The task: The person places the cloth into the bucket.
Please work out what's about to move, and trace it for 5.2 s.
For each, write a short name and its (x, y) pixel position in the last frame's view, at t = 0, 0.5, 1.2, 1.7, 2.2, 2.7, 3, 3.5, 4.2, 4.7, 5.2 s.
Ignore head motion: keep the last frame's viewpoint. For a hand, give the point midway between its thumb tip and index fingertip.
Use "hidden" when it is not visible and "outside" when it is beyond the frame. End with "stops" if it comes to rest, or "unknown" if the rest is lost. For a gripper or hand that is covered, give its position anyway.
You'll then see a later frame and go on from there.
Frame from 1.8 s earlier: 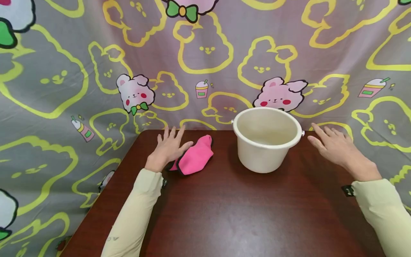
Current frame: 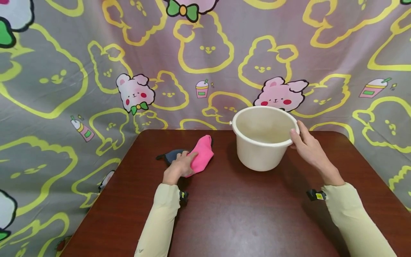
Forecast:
pink cloth with dark backing: (199, 156) (198, 156) (191, 153) (190, 152) (189, 150) (192, 146) (195, 144) (202, 141) (213, 122) (227, 111) (254, 108)
left hand: (196, 162) (191, 163) (183, 153) (180, 146) (179, 140) (181, 135) (184, 133) (190, 129) (201, 110) (217, 101) (243, 98)

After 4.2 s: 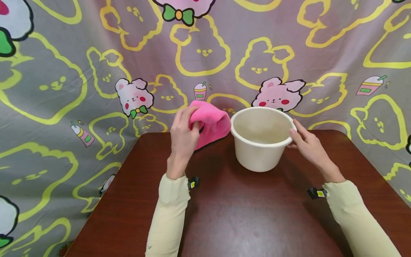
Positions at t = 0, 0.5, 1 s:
pink cloth with dark backing: (209, 124) (223, 113) (249, 109)
left hand: (198, 112) (213, 103) (239, 100)

